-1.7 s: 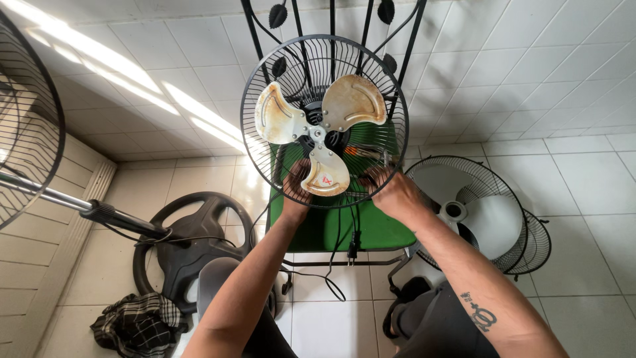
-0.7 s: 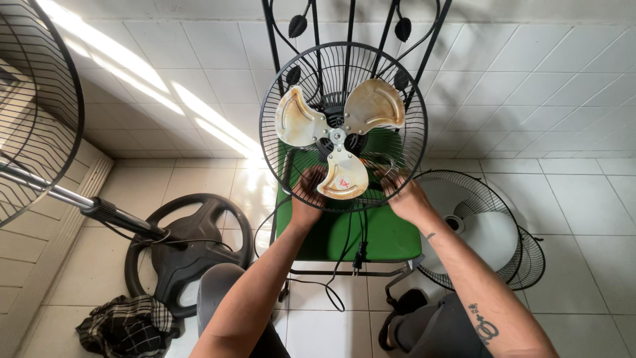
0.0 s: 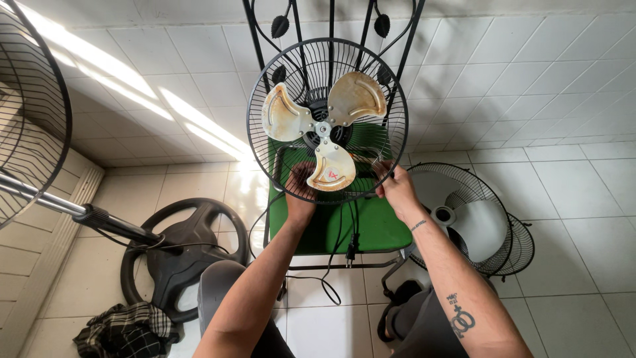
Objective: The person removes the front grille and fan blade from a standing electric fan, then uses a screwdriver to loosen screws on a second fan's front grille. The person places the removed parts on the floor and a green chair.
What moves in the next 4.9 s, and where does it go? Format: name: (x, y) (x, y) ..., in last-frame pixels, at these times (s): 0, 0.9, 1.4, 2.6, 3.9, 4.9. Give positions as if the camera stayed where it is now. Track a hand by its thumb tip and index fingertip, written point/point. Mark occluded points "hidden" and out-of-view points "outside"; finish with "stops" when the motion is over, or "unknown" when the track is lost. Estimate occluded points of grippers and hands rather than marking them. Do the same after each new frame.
fan head with rusty blades and black wire cage: (325, 124) (320, 133) (321, 134) (312, 142) (311, 142) (322, 139)
left hand: (320, 177)/(313, 164) (323, 183)/(313, 166) (328, 185)/(311, 166) (324, 189)/(311, 178) (324, 193)/(307, 176) (329, 193)/(314, 178)
right hand: (380, 171)/(376, 169) (374, 168)/(375, 160) (379, 175)/(378, 169) (380, 176)/(381, 175) (383, 176)/(385, 173) (377, 192)/(378, 190)

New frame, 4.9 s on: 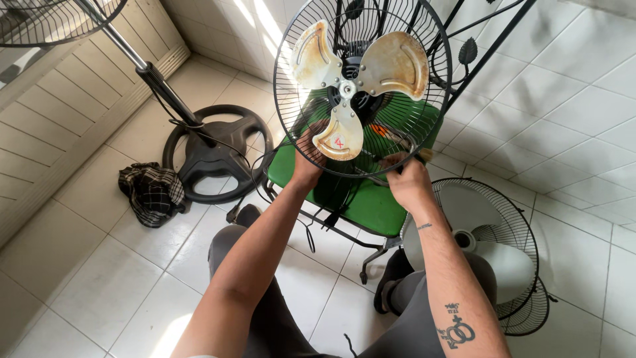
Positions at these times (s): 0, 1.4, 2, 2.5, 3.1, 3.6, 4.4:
black-handled screwdriver: hidden hidden hidden (417, 170) (376, 167) hidden hidden
left hand: (337, 142)/(330, 122) (344, 146)/(336, 125) (333, 141)/(327, 125) (326, 138)/(333, 139) (355, 152)/(345, 143) (351, 155)/(345, 144) (352, 158)/(345, 144)
right hand: (384, 164)/(387, 164) (389, 159)/(389, 157) (386, 169)/(389, 155) (418, 154)/(413, 153) (378, 152)/(374, 152) (363, 151)/(360, 154) (367, 150)/(364, 151)

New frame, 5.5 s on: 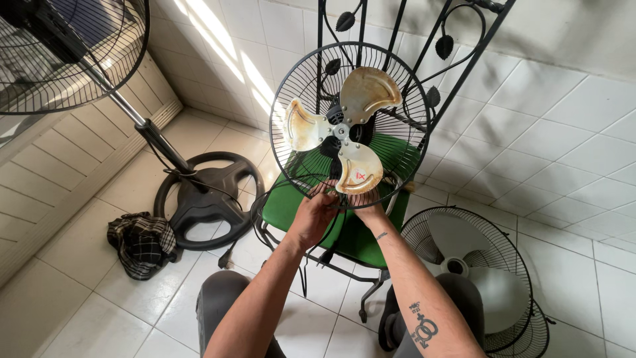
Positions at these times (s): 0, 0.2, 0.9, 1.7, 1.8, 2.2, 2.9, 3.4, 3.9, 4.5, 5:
fan head with rusty blades and black wire cage: (346, 128) (343, 126) (350, 129) (346, 132) (342, 132) (345, 130) (350, 131) (343, 128) (347, 131) (337, 119) (368, 87)
black-handled screwdriver: hidden hidden hidden hidden hidden hidden hidden hidden hidden (366, 190) (407, 190)
left hand: (331, 197)/(339, 183) (329, 194)/(336, 185) (333, 198)/(339, 188) (334, 193)/(338, 194) (335, 191)/(340, 187) (335, 192)/(341, 184) (335, 191)/(341, 188) (332, 188)/(340, 184) (334, 190)/(340, 187) (328, 183)/(333, 175) (349, 148)/(351, 150)
right hand: (352, 191)/(350, 184) (349, 190)/(349, 183) (345, 193)/(344, 180) (348, 188)/(348, 181) (350, 190)/(350, 182) (350, 192)/(349, 185) (355, 185)/(351, 180) (353, 183)/(349, 187) (351, 189)/(348, 188) (365, 177)/(360, 181) (416, 166)/(403, 174)

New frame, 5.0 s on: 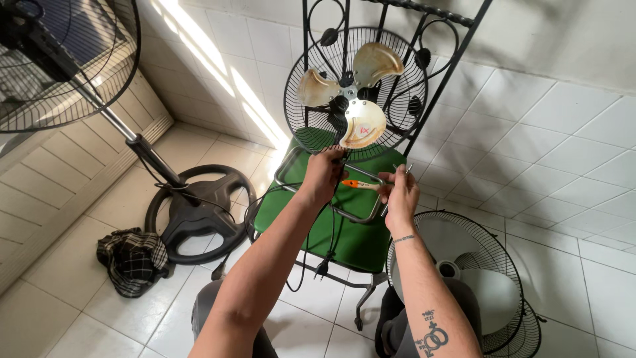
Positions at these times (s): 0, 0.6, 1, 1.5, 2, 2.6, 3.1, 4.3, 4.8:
fan head with rusty blades and black wire cage: (354, 93) (353, 117) stops
black-handled screwdriver: (396, 191) (402, 190) (400, 188) (405, 176) (396, 176) (368, 211) (348, 209) (327, 209) (331, 201)
small metal bolt: hidden hidden hidden hidden hidden (338, 203) (317, 204) (306, 203) (312, 203)
left hand: (339, 152)/(341, 154) (344, 162)/(342, 169) (341, 161)/(337, 173) (298, 180)/(292, 156) (314, 198)/(308, 180) (311, 218)/(304, 197) (309, 201)/(299, 182) (300, 208)/(293, 190) (304, 210)/(299, 191)
right hand: (403, 167)/(392, 176) (410, 162)/(402, 173) (401, 164)/(394, 174) (398, 166)/(391, 173) (383, 170)/(386, 173) (350, 210)/(344, 201) (325, 213)/(320, 202) (310, 206)/(310, 197) (317, 199)/(320, 215)

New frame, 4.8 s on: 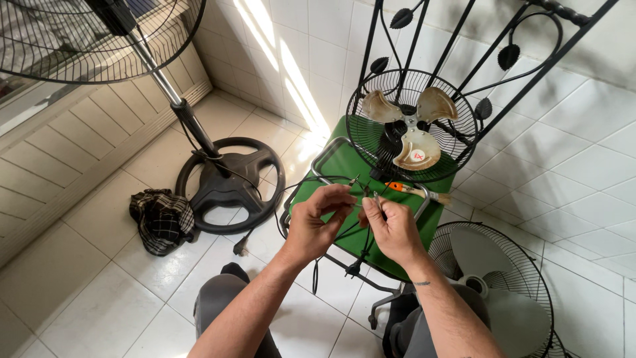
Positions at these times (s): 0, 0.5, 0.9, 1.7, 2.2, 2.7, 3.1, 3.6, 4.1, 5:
black-handled screwdriver: (379, 205) (374, 201) (389, 203) (388, 203) (427, 196) (545, 257) (548, 266) (537, 256) (522, 261) (446, 300)
small metal bolt: (358, 204) (359, 206) (354, 198) (357, 202) (403, 200) (520, 245) (516, 251) (514, 249) (500, 248) hidden
left hand: (349, 210)/(347, 189) (350, 208)/(347, 192) (347, 204)/(339, 185) (351, 206)/(342, 185) (393, 201)/(387, 181) (513, 244)/(515, 226) (512, 251)/(511, 236) (510, 248)/(508, 232) (492, 245)/(490, 233) (461, 226)/(460, 224)
right hand: (365, 200)/(363, 217) (373, 198)/(362, 224) (366, 204)/(363, 201) (365, 203)/(366, 204) (412, 188)/(405, 206) (536, 244)/(521, 256) (524, 255)/(523, 256) (526, 245)/(513, 254) (511, 251)/(501, 258) (448, 273)/(444, 277)

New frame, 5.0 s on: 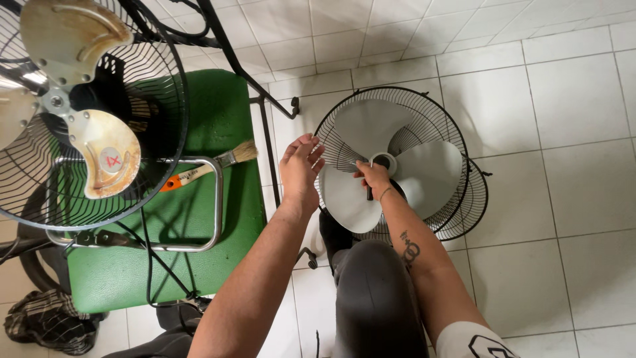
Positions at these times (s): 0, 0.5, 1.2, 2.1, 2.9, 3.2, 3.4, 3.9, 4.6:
fan head with rusty blades and black wire cage: (60, 101) (60, 101) (60, 101) (27, 86) (92, 79) (88, 86) (89, 101) (76, 116) (60, 128)
chrome tubular fan stand: (136, 204) (136, 204) (136, 204) (92, 223) outside outside outside outside outside
black-handled screwdriver: (370, 189) (386, 190) (230, 132) (189, 176) (215, 155) (213, 156) (211, 158) (209, 169) (200, 178)
left hand: (309, 143)/(310, 138) (311, 152)/(314, 144) (80, 269)/(70, 252) (95, 233)/(84, 233) outside outside outside outside outside
right hand: (358, 162)/(358, 167) (378, 172)/(376, 171) (179, 103)/(208, 99) (168, 137)/(156, 131) (194, 119)/(186, 106) (191, 123)/(193, 123) (186, 125)/(190, 129) (160, 130)/(183, 137) (147, 130)/(174, 122)

